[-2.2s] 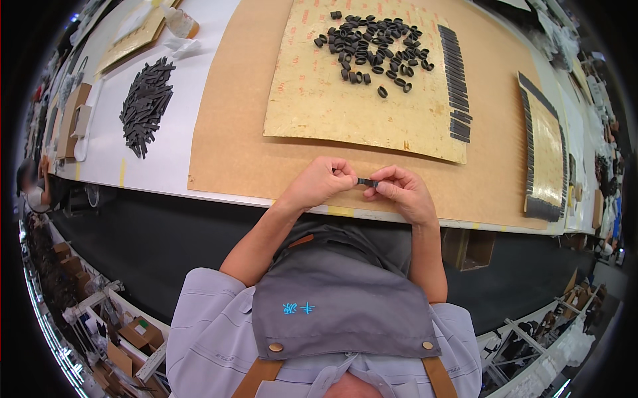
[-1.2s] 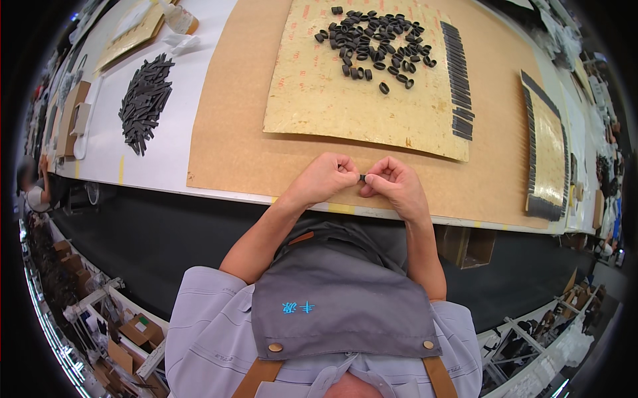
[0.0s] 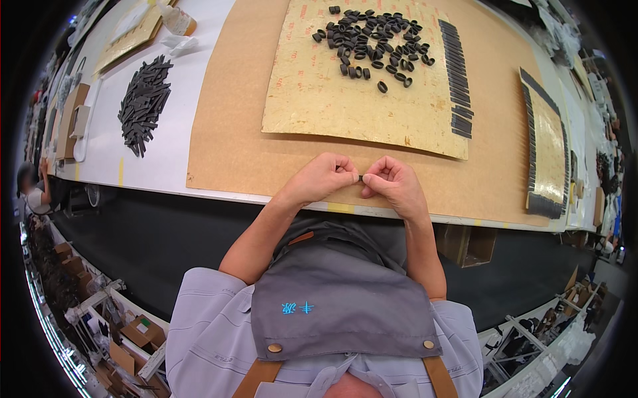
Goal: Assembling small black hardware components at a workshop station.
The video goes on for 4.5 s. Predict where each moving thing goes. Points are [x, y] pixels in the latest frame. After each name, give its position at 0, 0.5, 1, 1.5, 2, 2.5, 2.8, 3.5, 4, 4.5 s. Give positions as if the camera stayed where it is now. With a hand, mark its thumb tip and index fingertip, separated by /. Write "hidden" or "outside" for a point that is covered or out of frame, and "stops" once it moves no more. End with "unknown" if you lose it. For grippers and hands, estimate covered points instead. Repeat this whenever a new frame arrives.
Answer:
short black strip: hidden hidden hidden hidden hidden hidden [324, 172] hidden hidden [364, 175]
left hand: [356, 178]/[353, 180] [357, 184]/[353, 184] [354, 185]/[351, 183] [352, 189]/[349, 187] [355, 181]/[357, 173] [354, 171]/[363, 169] [326, 139]/[350, 136] [366, 158]/[370, 156] [375, 180]/[365, 177] [358, 175]/[357, 178]
right hand: [367, 176]/[370, 176] [366, 182]/[369, 179] [367, 191]/[369, 188] [364, 192]/[369, 196] [370, 176]/[365, 191] [362, 184]/[369, 198] [370, 121]/[377, 120] [378, 154]/[377, 154] [379, 174]/[378, 171] [372, 171]/[370, 172]

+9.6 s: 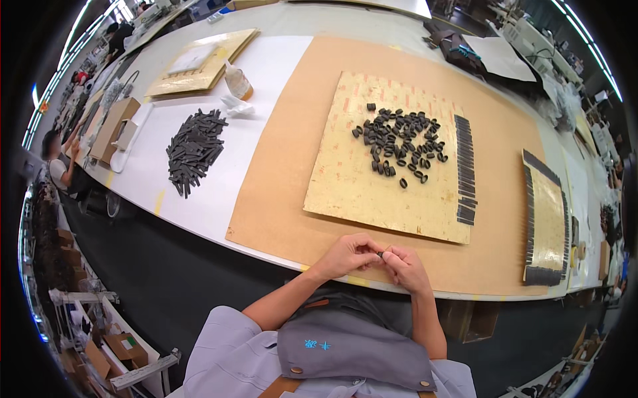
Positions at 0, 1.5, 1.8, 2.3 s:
small bunch of black strips: [466, 216] [463, 214] [475, 216] [422, 217]
left hand: [376, 257]/[379, 254] [387, 245]/[394, 236] [416, 239]/[422, 229] [426, 204]/[439, 211]
right hand: [384, 248]/[383, 261] [470, 209]/[468, 211] [482, 218]/[480, 217] [427, 232]/[428, 226]

